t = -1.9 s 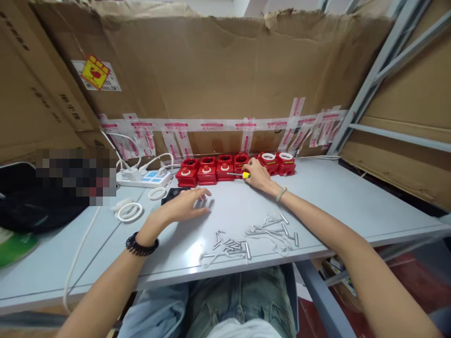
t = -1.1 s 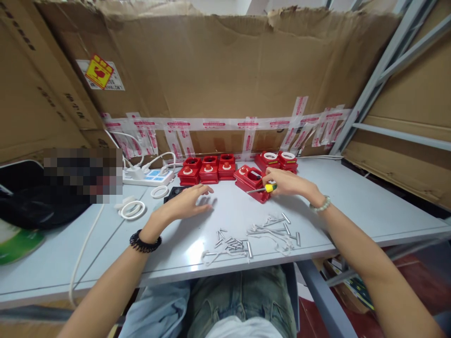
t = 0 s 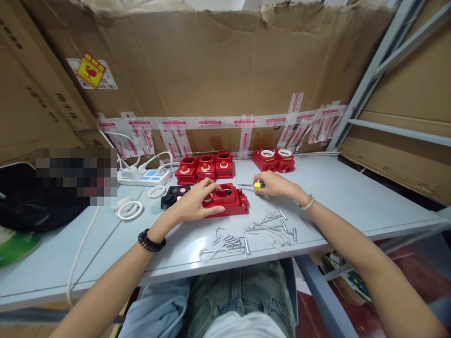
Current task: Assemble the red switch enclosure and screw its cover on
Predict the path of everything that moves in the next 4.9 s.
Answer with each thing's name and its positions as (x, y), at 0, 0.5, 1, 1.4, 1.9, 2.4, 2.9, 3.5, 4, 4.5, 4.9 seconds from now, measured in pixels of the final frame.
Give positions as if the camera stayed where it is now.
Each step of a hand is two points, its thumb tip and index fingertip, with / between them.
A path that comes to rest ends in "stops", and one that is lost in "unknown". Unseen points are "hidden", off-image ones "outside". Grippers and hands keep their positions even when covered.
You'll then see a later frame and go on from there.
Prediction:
red enclosure cover: (225, 195) (224, 194) (242, 175) (245, 173) (245, 174) (243, 177) (242, 180) (244, 182) (243, 182) (244, 187) (244, 188)
green and yellow screwdriver: (257, 186) (264, 197) (260, 196) stops
white plastic ring: (156, 192) (156, 192) (156, 192) (156, 189) (155, 187) (195, 169) (229, 177) (231, 178) stops
left hand: (224, 207)/(222, 193) (226, 206)/(222, 190) (245, 191)/(236, 179) (186, 179)/(184, 175) (164, 190)/(158, 184) (197, 174)/(196, 157) (234, 189)/(234, 166) (233, 194)/(236, 161) (233, 186)/(234, 164) (235, 192)/(239, 169) (236, 192)/(238, 166)
right hand: (257, 192)/(256, 188) (251, 194)/(250, 185) (239, 195)/(236, 167) (243, 183)/(243, 168) (240, 185)/(241, 169) (239, 191)/(241, 168) (236, 200)/(238, 170) (239, 197)/(239, 172) (237, 198)/(237, 171) (240, 188)/(239, 177) (242, 184)/(240, 178)

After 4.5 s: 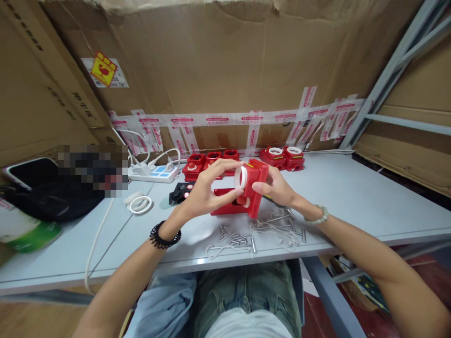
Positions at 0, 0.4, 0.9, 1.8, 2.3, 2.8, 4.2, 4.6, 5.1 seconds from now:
red enclosure cover: (252, 185) (252, 187) (253, 186) (256, 186) (253, 186) (253, 187) (255, 183) (247, 172) (255, 160)
white plastic ring: (242, 178) (243, 177) (245, 178) (248, 176) (243, 176) (243, 177) (248, 170) (252, 159) (264, 150)
left hand: (243, 190)/(247, 166) (243, 190)/(246, 164) (243, 190)/(249, 168) (244, 192)/(252, 168) (245, 191)/(244, 161) (245, 189)/(242, 166) (239, 188)/(250, 169) (240, 189)/(235, 154) (205, 165)/(206, 165)
right hand: (248, 186)/(247, 175) (250, 182)/(248, 176) (251, 179)/(246, 172) (254, 170)/(248, 178) (250, 178)/(249, 177) (250, 180)/(249, 178) (256, 163)/(244, 176) (252, 177)/(254, 154) (258, 164)/(261, 149)

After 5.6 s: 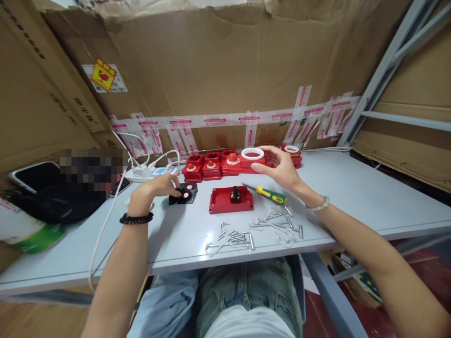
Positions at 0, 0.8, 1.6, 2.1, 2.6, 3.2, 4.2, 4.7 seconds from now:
red enclosure cover: (246, 162) (246, 163) (254, 157) (252, 159) (252, 159) (252, 159) (250, 159) (247, 160)
white plastic ring: (252, 153) (253, 153) (259, 147) (257, 149) (257, 149) (257, 149) (256, 149) (254, 151)
black square switch insert: (177, 195) (179, 193) (237, 189) stops
left hand: (180, 196)/(178, 190) (177, 194)/(175, 193) (232, 190)/(236, 188) (233, 190)/(237, 187) (234, 190)/(236, 188) (238, 196)/(239, 185) (214, 213)/(215, 215) (178, 199)/(174, 194)

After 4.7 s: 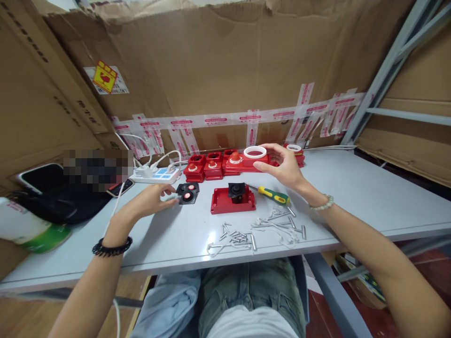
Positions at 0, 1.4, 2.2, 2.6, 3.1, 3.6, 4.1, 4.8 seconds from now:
red enclosure cover: (249, 161) (255, 158) (254, 159) (254, 159) (253, 160) (234, 180) (233, 188) (233, 193)
white plastic ring: (255, 151) (259, 148) (259, 149) (258, 149) (258, 150) (240, 171) (240, 180) (237, 185)
clear round lens: (170, 198) (237, 186) (238, 187) (238, 187) (237, 186) hidden hidden hidden
left hand: (180, 200)/(176, 195) (241, 193)/(242, 187) (241, 194)/(242, 187) (241, 194)/(242, 187) (238, 191)/(235, 186) (236, 194)/(236, 166) (235, 202)/(237, 175) (234, 207)/(238, 180)
right hand: (253, 166)/(258, 149) (258, 161)/(263, 145) (256, 162)/(262, 145) (256, 162)/(262, 145) (255, 163)/(261, 146) (239, 186)/(242, 165) (238, 201)/(234, 184) (242, 200)/(236, 189)

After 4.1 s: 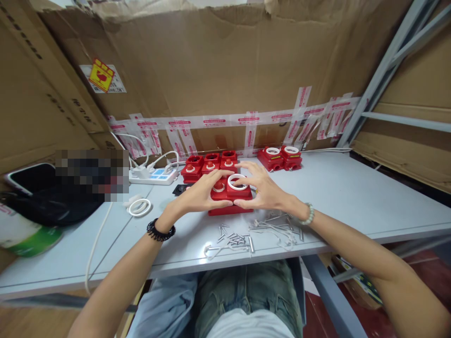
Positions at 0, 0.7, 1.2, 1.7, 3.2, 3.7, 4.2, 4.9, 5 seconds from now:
white plastic ring: (238, 181) (235, 186) stops
left hand: (233, 204)/(235, 176) (232, 209)/(236, 181) (232, 208)/(235, 181) (231, 209)/(235, 181) (233, 210)/(236, 183) (236, 207)/(232, 188) stops

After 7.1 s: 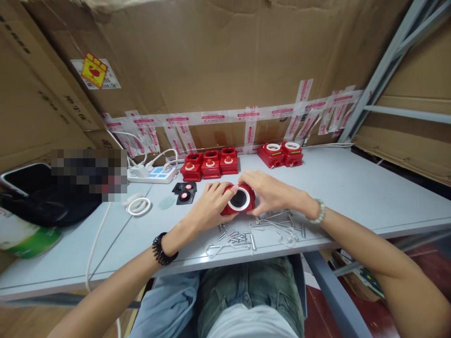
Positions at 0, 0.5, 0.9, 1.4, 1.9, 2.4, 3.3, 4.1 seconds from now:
green and yellow screwdriver: (257, 189) (257, 189) (268, 193) (265, 178) (270, 141) (251, 193) (252, 198) (280, 158)
white plastic ring: (239, 199) (235, 186) stops
black square switch insert: (239, 199) (235, 187) stops
clear round lens: (239, 199) (235, 186) stops
silver screw: hidden hidden hidden hidden hidden hidden (243, 238) (247, 186)
right hand: (249, 210)/(242, 191) (246, 198)/(241, 177) (263, 199)/(266, 190) (268, 183)/(269, 181) (270, 147)/(279, 139) (240, 184)/(253, 185) (242, 191)/(252, 190) (278, 138)/(287, 150)

